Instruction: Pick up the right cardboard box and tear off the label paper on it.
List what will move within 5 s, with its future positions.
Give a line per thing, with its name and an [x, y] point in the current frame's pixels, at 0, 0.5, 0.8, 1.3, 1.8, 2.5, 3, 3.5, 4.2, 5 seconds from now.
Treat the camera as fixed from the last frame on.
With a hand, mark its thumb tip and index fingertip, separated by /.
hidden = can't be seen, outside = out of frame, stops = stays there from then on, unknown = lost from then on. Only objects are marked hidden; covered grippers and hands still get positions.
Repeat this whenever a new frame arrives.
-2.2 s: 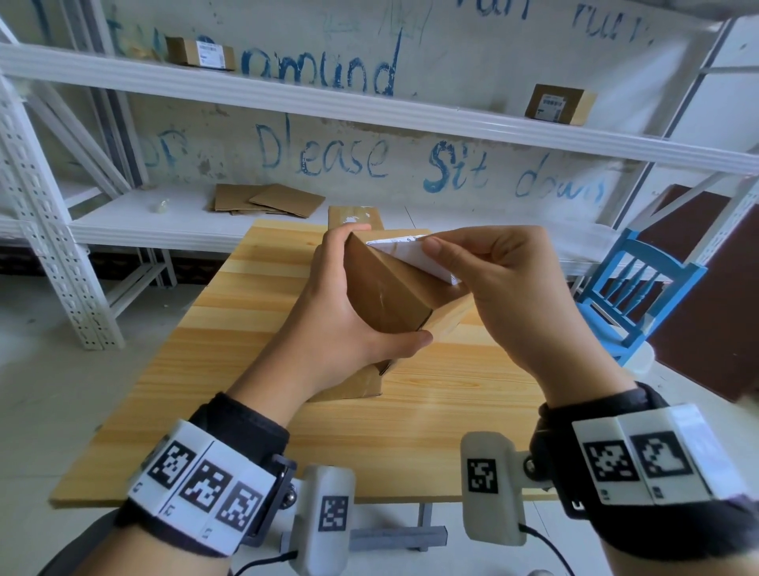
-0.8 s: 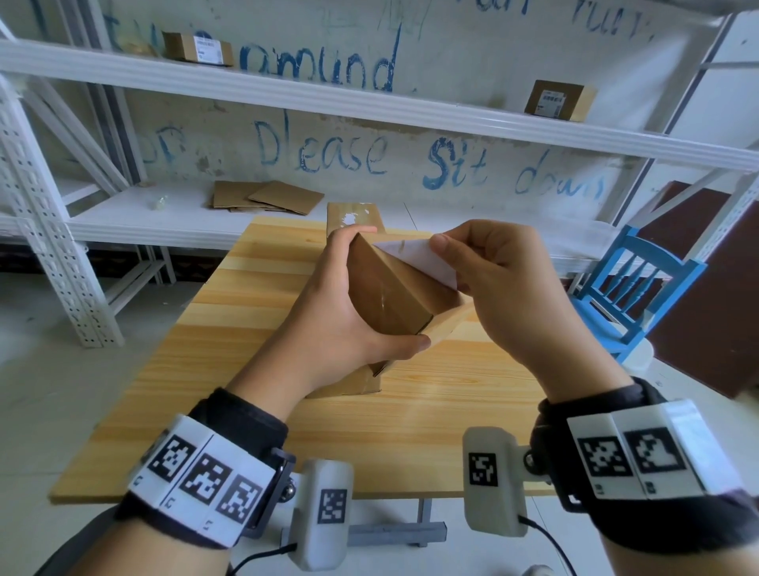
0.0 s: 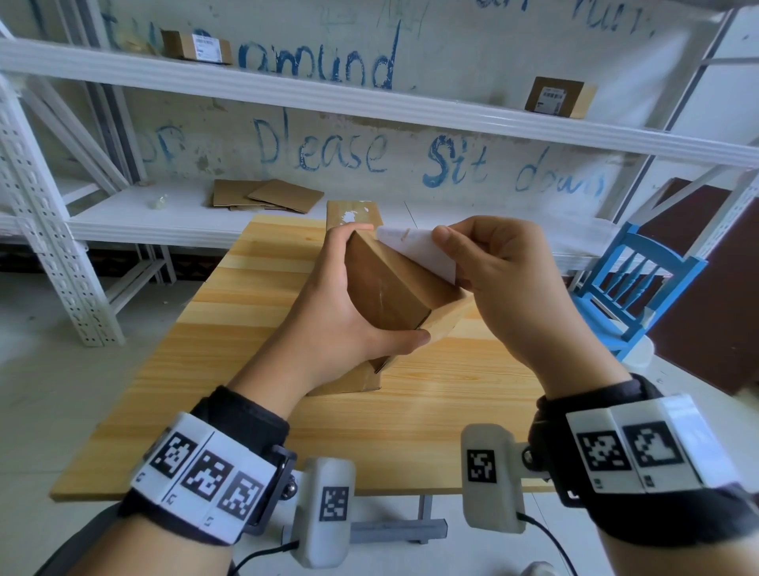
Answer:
white label paper: [423, 249] [427, 251] [427, 252] [431, 251] [433, 251] [436, 254] [438, 254] [440, 254] [443, 254] [447, 251]
left hand: [428, 340]/[376, 225] [430, 345]/[378, 225] [429, 346]/[380, 226] [432, 351]/[384, 225] [433, 352]/[389, 227] [433, 358]/[393, 230] [434, 356]/[395, 230] [432, 358]/[394, 231] stops
right hand: [439, 229]/[429, 253] [442, 227]/[431, 246] [444, 224]/[431, 247] [449, 221]/[435, 247] [449, 221]/[436, 248] [451, 229]/[445, 262] [454, 227]/[445, 255] [458, 227]/[448, 252] [465, 225]/[450, 250] [472, 227]/[455, 247]

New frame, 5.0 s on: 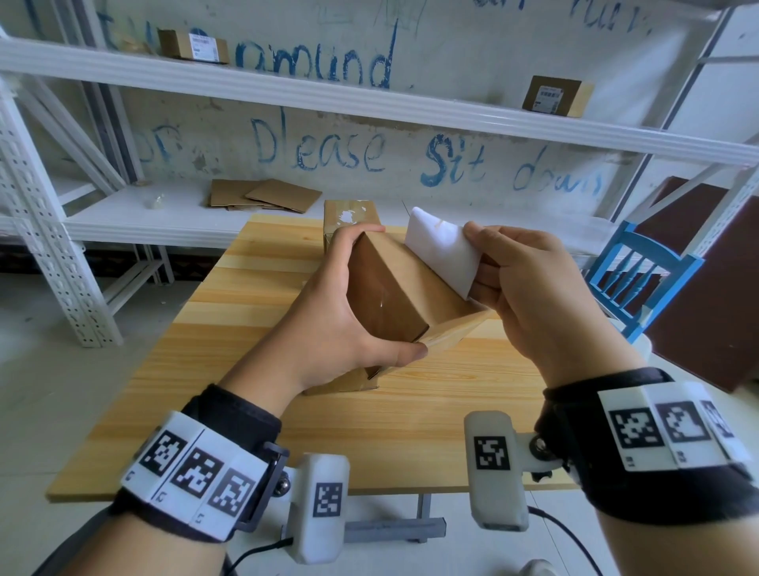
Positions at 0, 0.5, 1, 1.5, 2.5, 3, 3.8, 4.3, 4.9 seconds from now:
white label paper: [444, 249] [445, 249] [429, 247] [426, 251] [426, 234] [432, 247] [434, 247] stops
left hand: [426, 358]/[390, 228] [426, 358]/[390, 228] [425, 348]/[381, 227] [422, 343]/[379, 225] [421, 340]/[376, 221] stops
right hand: [469, 226]/[451, 246] [471, 227]/[454, 244] [448, 215]/[430, 250] [441, 206]/[429, 272] [445, 244]/[465, 305] [445, 245]/[488, 299] [449, 240]/[486, 297] [456, 239]/[488, 298] [456, 238]/[491, 296]

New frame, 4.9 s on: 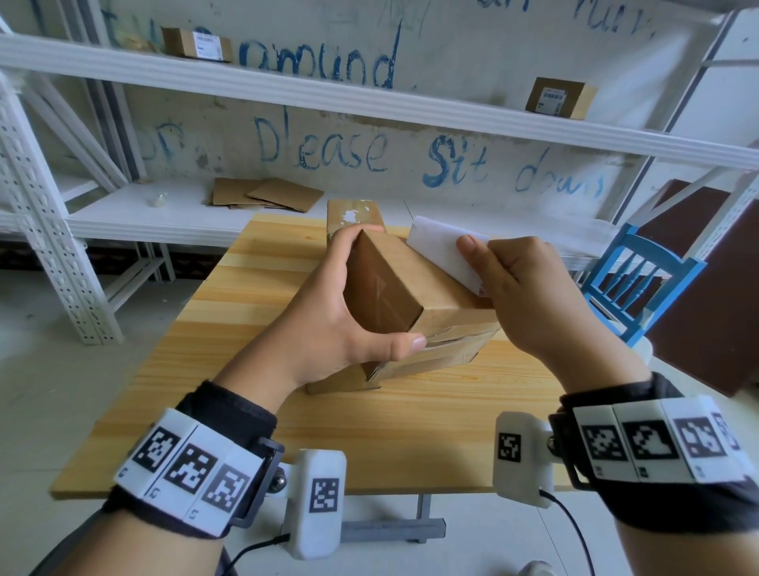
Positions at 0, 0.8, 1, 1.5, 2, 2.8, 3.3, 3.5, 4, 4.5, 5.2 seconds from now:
brown cardboard box: [417, 303] [418, 305] [419, 305] [419, 305] [419, 306] [419, 305] [419, 307] [421, 309] [422, 311] [423, 314] [427, 317]
white label paper: [445, 248] [446, 250] [447, 250] [449, 251] [448, 251] [451, 251] [452, 251] [454, 253] [457, 255] [459, 261] [465, 264]
right hand: [461, 238]/[496, 297] [464, 236]/[496, 297] [465, 239]/[497, 297] [466, 236]/[498, 297] [467, 235]/[498, 294] [469, 235]/[505, 293] [471, 236]/[506, 294] [471, 236]/[503, 295] [474, 234]/[502, 294] stops

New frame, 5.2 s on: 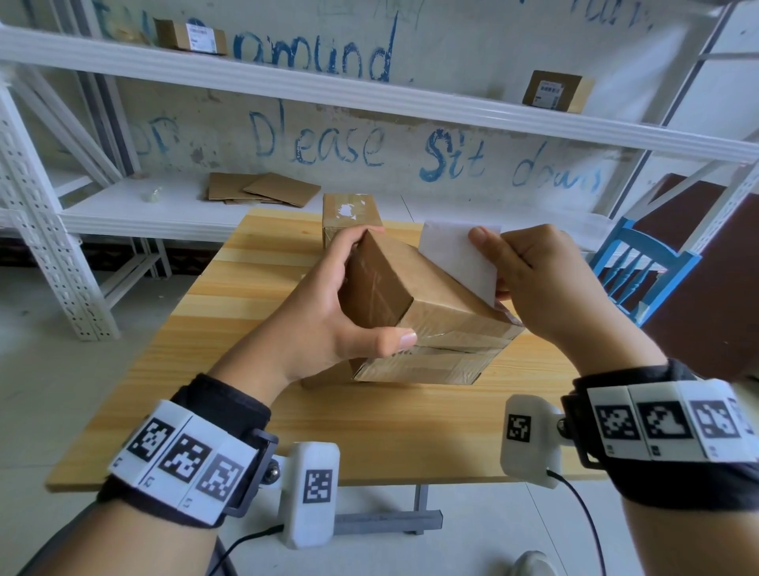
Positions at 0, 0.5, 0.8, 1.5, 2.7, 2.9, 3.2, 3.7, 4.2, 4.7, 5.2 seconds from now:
white label paper: [460, 257] [463, 257] [464, 257] [467, 255] [476, 249] [477, 249] [482, 250] [485, 252] stops
left hand: [411, 338]/[390, 232] [407, 340]/[388, 231] [407, 341]/[388, 232] [404, 340]/[387, 232] [402, 338]/[386, 234] [401, 336]/[385, 234] [400, 337]/[387, 237] [399, 339]/[388, 239] [393, 336]/[385, 238] [385, 334]/[381, 243] [379, 331]/[378, 238]
right hand: [473, 226]/[503, 285] [475, 222]/[497, 280] [476, 221]/[491, 277] [479, 217]/[489, 272] [500, 218]/[502, 266] [503, 218]/[504, 266] [508, 218]/[501, 260] [514, 219]/[496, 253] [516, 223]/[496, 255] [515, 237]/[496, 269] [521, 236]/[501, 271]

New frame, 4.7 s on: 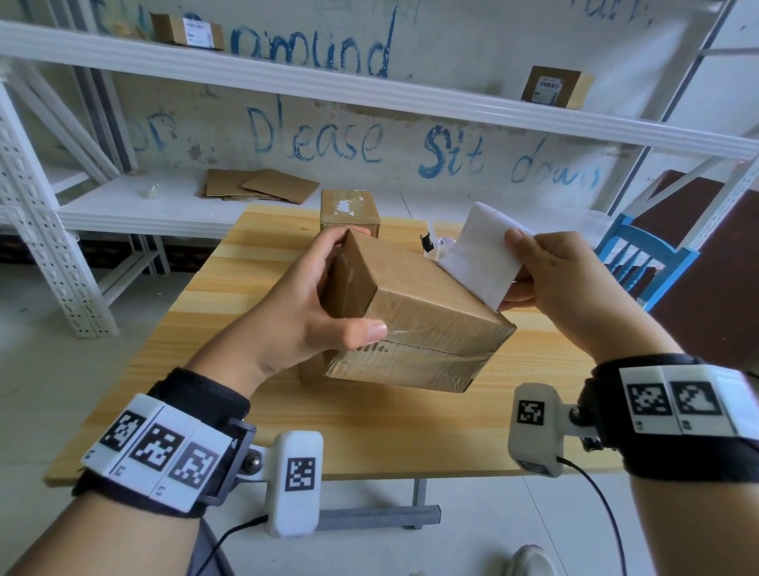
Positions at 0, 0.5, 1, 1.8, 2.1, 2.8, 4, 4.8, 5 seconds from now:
left hand: [382, 329]/[378, 239] [376, 326]/[376, 233] [384, 330]/[370, 229] stops
right hand: [512, 233]/[493, 265] [519, 232]/[499, 267] [514, 212]/[476, 252] [517, 235]/[481, 248] [475, 218]/[458, 252] [463, 265]/[468, 285] [472, 254]/[472, 272] [479, 251]/[473, 263] [483, 246]/[475, 255]

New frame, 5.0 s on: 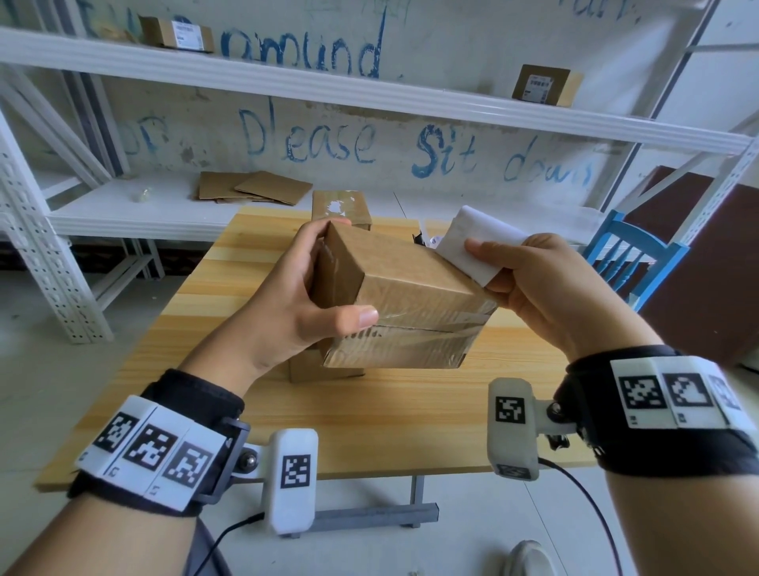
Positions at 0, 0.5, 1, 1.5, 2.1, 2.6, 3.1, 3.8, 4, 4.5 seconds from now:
brown cardboard box: [400, 298] [401, 298] [411, 304] [455, 335] [474, 352] [462, 343] [456, 337] stops
white label paper: [479, 242] [487, 240] [540, 201] [569, 200] [573, 199] [515, 241] [514, 224] [507, 204] [510, 202] [505, 211]
left hand: [373, 316]/[359, 224] [370, 316]/[358, 224] [390, 335]/[367, 226] [457, 392]/[426, 259] [447, 416]/[450, 301] [432, 362]/[431, 285] [418, 322]/[408, 284] [424, 339]/[449, 302] [437, 360]/[463, 321] [427, 352]/[449, 321]
right hand: [471, 244]/[464, 253] [485, 237]/[478, 245] [528, 202]/[471, 249] [560, 196]/[497, 271] [561, 198]/[509, 274] [503, 259]/[521, 252] [508, 244]/[557, 250] [524, 219]/[546, 214] [528, 221]/[542, 209] [518, 224]/[529, 205]

